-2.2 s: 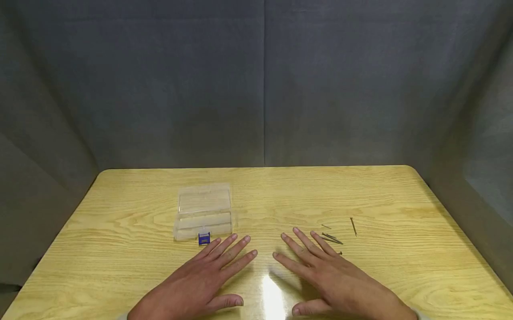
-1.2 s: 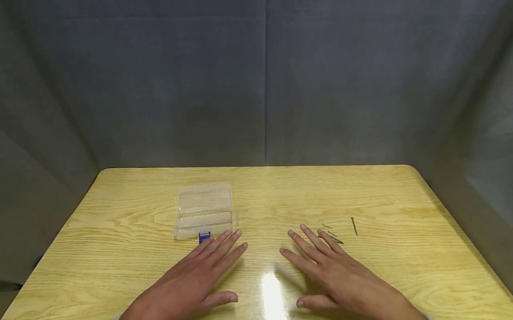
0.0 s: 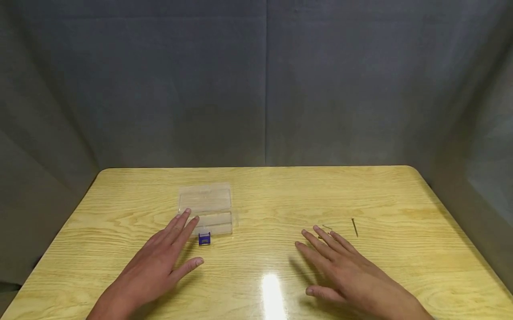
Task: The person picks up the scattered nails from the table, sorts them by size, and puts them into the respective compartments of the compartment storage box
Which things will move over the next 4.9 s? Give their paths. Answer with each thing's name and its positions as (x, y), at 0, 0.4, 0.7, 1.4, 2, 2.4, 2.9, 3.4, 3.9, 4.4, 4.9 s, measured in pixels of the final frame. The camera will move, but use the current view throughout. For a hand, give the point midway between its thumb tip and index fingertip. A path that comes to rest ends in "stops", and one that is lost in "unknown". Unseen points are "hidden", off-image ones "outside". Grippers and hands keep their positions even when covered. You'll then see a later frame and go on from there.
long silver nail: (332, 255) (332, 255) (332, 255) (332, 255) (332, 255) (332, 255) (332, 255) (330, 255) (328, 251) (328, 251) (321, 252)
left hand: (206, 233) (196, 224) (190, 219) (186, 212) (189, 209) (190, 213) (192, 217) stops
right hand: (300, 260) (309, 258) (317, 256) (337, 251) (346, 250) (346, 248) (340, 249) (334, 249) (336, 250) stops

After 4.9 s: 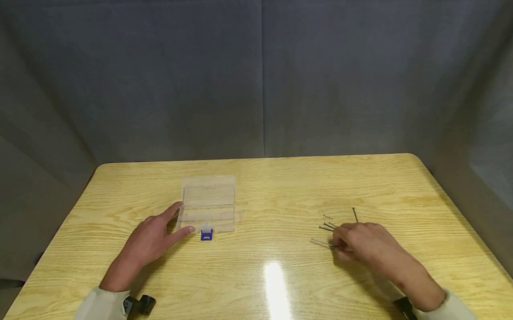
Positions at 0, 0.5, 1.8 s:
long silver nail: (322, 244) (307, 238) (260, 225)
right hand: (334, 243) (319, 238) (278, 223)

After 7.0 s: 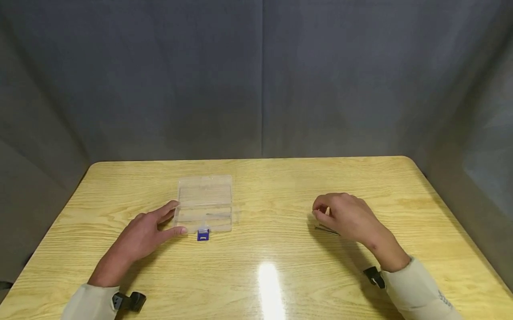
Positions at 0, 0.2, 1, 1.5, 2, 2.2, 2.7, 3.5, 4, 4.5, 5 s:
long dark nail: (352, 218) (352, 218) (352, 218) (352, 216) (348, 217) (348, 217) (348, 217) (349, 217) (355, 207) (367, 206) (361, 208)
right hand: (312, 211) (324, 210) (350, 218) (350, 221) (349, 221) (349, 222) (348, 223) (351, 223) (352, 219) (362, 213) (366, 214)

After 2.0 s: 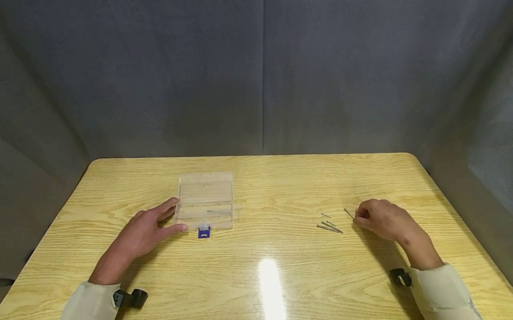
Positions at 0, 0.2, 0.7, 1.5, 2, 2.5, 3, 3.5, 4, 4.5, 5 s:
long dark nail: (350, 214) (349, 214) (350, 215) (351, 215) (356, 204) (369, 204) (363, 205) (361, 209) (360, 207) (355, 205) (347, 202)
right hand: (351, 218) (351, 220) (350, 221) (353, 220) (354, 216) (364, 211) (368, 211) (363, 216) (361, 214) (358, 209) (349, 202)

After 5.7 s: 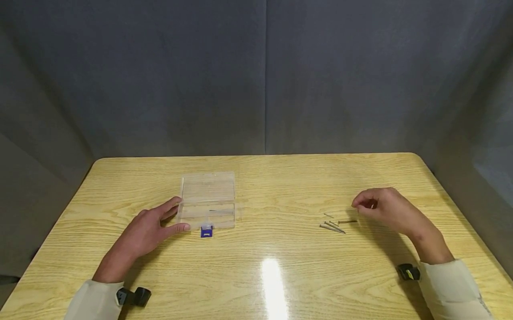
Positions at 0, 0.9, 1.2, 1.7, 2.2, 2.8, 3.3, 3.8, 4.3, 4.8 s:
long dark nail: (347, 221) (345, 223) (345, 222) (346, 219) (342, 211) (325, 210) (305, 208) (279, 209) (264, 208) (251, 206)
right hand: (350, 206) (345, 221) (345, 221) (348, 218) (344, 213) (330, 211) (311, 209) (286, 208) (270, 206) (258, 203)

